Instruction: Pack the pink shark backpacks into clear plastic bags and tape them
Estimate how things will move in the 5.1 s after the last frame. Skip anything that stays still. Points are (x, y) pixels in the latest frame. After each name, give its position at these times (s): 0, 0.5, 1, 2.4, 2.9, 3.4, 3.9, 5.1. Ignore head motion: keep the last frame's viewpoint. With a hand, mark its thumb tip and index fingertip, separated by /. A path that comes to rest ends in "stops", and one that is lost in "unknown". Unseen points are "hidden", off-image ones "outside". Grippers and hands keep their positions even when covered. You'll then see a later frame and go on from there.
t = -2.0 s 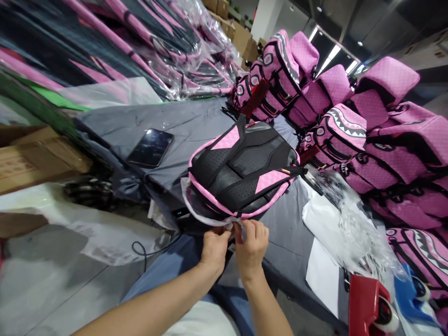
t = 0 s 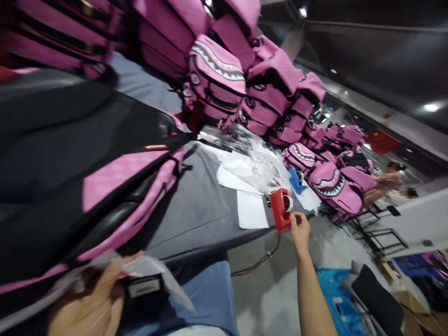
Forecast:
pink and black shark backpack: hidden hidden hidden (37, 180) (40, 180) (35, 177) (36, 182) (112, 236)
dark red hang tag with barcode: hidden hidden hidden (140, 293) (132, 306) hidden hidden hidden
white tissue paper wrap: hidden hidden hidden (152, 280) (149, 287) (129, 329) (127, 332) hidden
right hand: (290, 214)/(289, 216) (298, 217)/(296, 222) (227, 229)/(228, 239) (133, 247)/(117, 258) (119, 258)/(129, 263) (66, 290)/(100, 277) (76, 261)/(98, 267) (163, 280)/(151, 287)

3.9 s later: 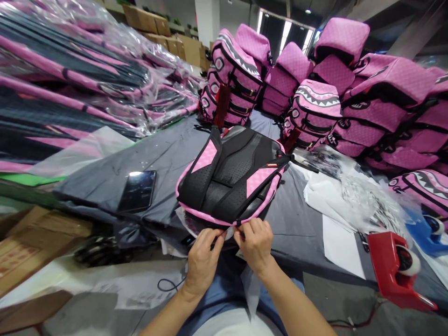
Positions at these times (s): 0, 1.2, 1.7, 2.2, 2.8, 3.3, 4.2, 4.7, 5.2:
pink and black shark backpack: (232, 179) (245, 217) (247, 200) (242, 189) (252, 192) (247, 182) (252, 182) (243, 192) (243, 193)
right hand: (238, 224)/(241, 233) (264, 264)/(258, 264) (276, 227)/(264, 224) (221, 142)/(219, 141) (298, 163)/(299, 170) (288, 160)/(287, 154) (305, 157)/(308, 159) (262, 149)/(267, 147) (260, 157)/(260, 148)

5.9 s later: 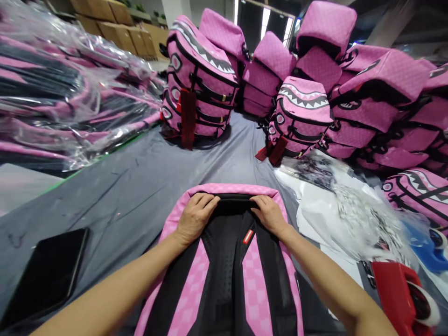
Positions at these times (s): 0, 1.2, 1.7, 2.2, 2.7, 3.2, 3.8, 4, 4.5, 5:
pink and black shark backpack: (224, 266) (233, 235) (227, 226) (230, 232) (221, 229) (227, 231) (226, 249) (228, 261) (231, 235) (232, 223)
left hand: (214, 203)/(219, 201) (249, 203)/(243, 185) (248, 199)/(241, 184) (241, 185)/(239, 175) (248, 257)/(242, 254) (239, 231)/(245, 221) (235, 241)/(239, 222) (241, 278)/(241, 245) (247, 221)/(247, 203) (244, 224)/(246, 205)
right hand: (252, 208)/(248, 201) (257, 174)/(258, 171) (217, 175)/(210, 167) (219, 187)/(214, 180) (225, 215)/(226, 202) (223, 294)/(223, 287) (219, 292)/(217, 281) (245, 217)/(242, 205) (273, 182)/(270, 180) (296, 180)/(299, 181)

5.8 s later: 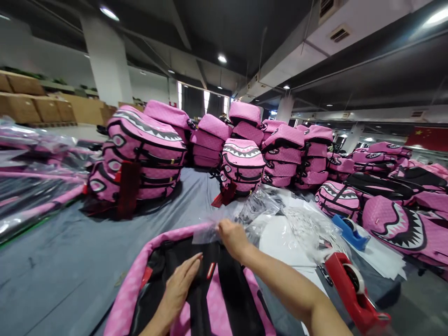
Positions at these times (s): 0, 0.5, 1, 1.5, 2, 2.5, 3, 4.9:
pink and black shark backpack: (193, 294) outside stops
clear plastic bag: (242, 219) (221, 267) (224, 291) (227, 263) (238, 274) (225, 269) (219, 280) hidden
left hand: (199, 262)/(204, 257) (198, 316)/(201, 314) unknown
right hand: (216, 230)/(218, 231) (206, 313)/(210, 310) outside/(227, 335) (212, 278)/(223, 285) (300, 266)/(300, 267) (301, 274)/(301, 277) (296, 298)/(309, 293) unknown

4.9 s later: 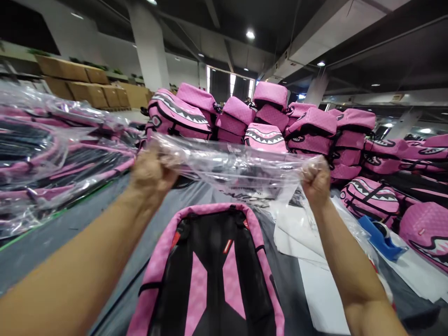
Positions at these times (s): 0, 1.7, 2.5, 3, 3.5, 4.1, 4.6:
clear plastic bag: hidden (203, 314) (200, 289) stops
white tissue paper wrap: outside outside outside (285, 314) outside outside outside

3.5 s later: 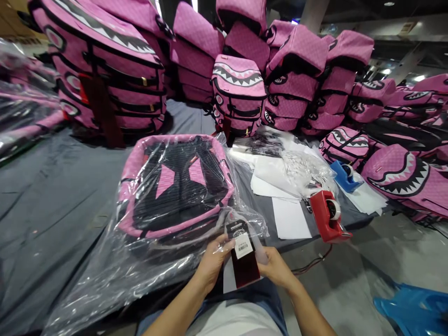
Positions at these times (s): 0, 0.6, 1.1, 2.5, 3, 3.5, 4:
clear plastic bag: (165, 222) (165, 222) (165, 222) (186, 209) (195, 217) (184, 228) (201, 219)
dark red hang tag with barcode: (243, 252) (250, 258) hidden hidden hidden hidden hidden
white tissue paper wrap: (249, 247) (242, 256) (245, 261) hidden hidden hidden hidden
left hand: (239, 238)/(238, 238) (250, 245)/(256, 250) (244, 263)/(254, 264) (250, 166)/(249, 160) (181, 293)/(182, 280) unknown
right hand: (249, 262)/(249, 266) (256, 263)/(254, 267) (249, 227)/(247, 214) (261, 228)/(259, 221) (277, 246)/(278, 247) (286, 253)/(289, 256) (272, 229)/(277, 238)

